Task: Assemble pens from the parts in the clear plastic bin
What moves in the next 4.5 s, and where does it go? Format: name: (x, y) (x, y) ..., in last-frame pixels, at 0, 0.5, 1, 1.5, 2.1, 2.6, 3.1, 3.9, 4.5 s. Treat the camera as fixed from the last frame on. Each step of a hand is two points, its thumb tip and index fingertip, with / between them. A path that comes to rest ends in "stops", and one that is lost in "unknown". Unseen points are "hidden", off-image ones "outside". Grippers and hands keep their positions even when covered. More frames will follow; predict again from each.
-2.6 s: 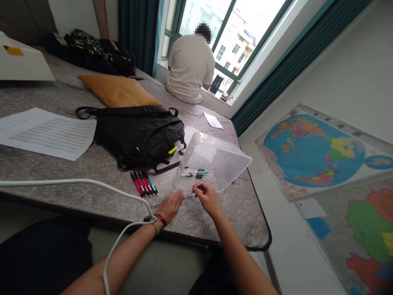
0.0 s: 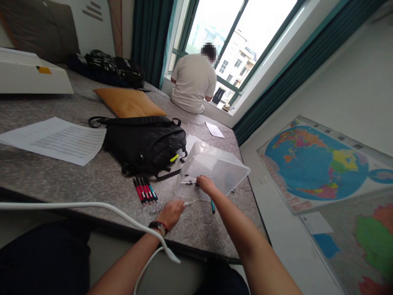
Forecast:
thin pen refill: hidden hidden hidden hidden hidden hidden (198, 180) (196, 200) (199, 203)
right hand: (200, 183)/(197, 184) (201, 185)/(198, 185) (200, 183)/(199, 185) (201, 184)/(200, 185) (199, 182)/(198, 183) (200, 183)/(197, 184) (200, 184)/(198, 184) (202, 197)/(200, 198) (206, 201)/(204, 202)

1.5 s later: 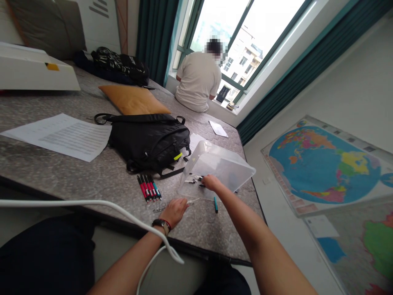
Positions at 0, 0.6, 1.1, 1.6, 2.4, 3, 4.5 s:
thin pen refill: hidden hidden hidden (202, 180) (200, 199) (203, 203) (201, 202)
right hand: (204, 184)/(203, 185) (203, 182)/(201, 183) (203, 183)/(201, 183) (203, 183)/(202, 183) (206, 197)/(204, 198) (210, 200)/(208, 202) (206, 203)/(203, 202)

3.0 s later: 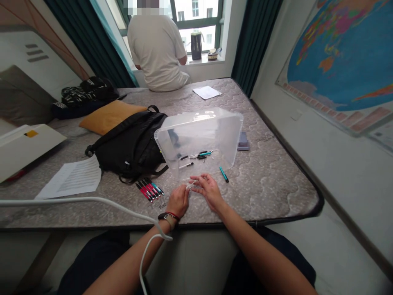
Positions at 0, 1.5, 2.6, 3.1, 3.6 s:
right hand: (200, 177)/(202, 178) (199, 181)/(199, 181) (195, 184)/(196, 182) stops

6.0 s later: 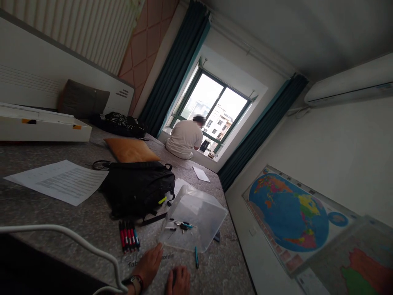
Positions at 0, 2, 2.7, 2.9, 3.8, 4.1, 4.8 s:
white pen barrel: hidden (177, 256) (161, 248) (159, 249) hidden hidden hidden
left hand: (158, 256)/(166, 249) (180, 257)/(185, 265) (169, 246)/(168, 256) (164, 247)/(163, 255) (158, 250)/(159, 251) stops
right hand: (174, 272)/(173, 269) outside/(124, 291) outside outside (175, 227)/(175, 224) (176, 227)/(177, 226) (188, 228)/(188, 226)

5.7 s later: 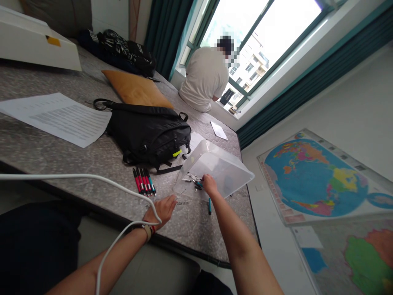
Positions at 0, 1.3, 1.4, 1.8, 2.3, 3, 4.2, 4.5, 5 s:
black pen grip section: hidden (205, 206) (206, 207) (206, 207) (204, 208) (193, 207) stops
left hand: (175, 202)/(175, 200) (179, 207)/(177, 204) (180, 208)/(177, 205) (182, 210)/(180, 205) stops
right hand: (203, 181)/(202, 181) (206, 208)/(201, 204) (207, 209)/(201, 204) (206, 209)/(201, 204) (205, 209)/(200, 204) (192, 209)/(187, 207) (190, 208)/(188, 212) (192, 209)/(191, 204) (196, 210)/(193, 202)

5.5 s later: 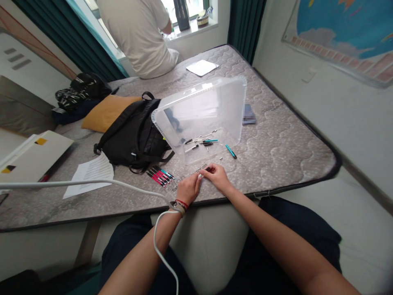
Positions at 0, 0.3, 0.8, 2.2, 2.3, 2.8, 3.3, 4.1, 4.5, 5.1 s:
white pen barrel: (200, 175) (199, 173) (199, 174) (197, 174) (197, 175) (195, 173) (184, 173) (196, 171) (197, 173) (199, 179)
black pen grip section: (204, 170) (204, 168) (205, 169) (202, 168) (202, 170) (199, 168) (175, 170) (183, 172) (184, 169) (189, 170)
left hand: (200, 178)/(199, 177) (199, 178)/(199, 177) (199, 178)/(198, 178) (198, 177)/(197, 178) (198, 177)/(197, 178) (195, 176)/(197, 176) (187, 173)/(188, 171) (196, 169)/(197, 168) (196, 169)/(197, 175) (197, 171)/(200, 178)
right hand: (200, 171)/(203, 172) (203, 172)/(201, 167) (202, 172)/(204, 169) (203, 177)/(202, 172) (210, 171)/(208, 167) (221, 160)/(219, 160) (223, 162)/(221, 161) (209, 171)/(206, 168) (212, 168)/(210, 167) (217, 181)/(214, 180)

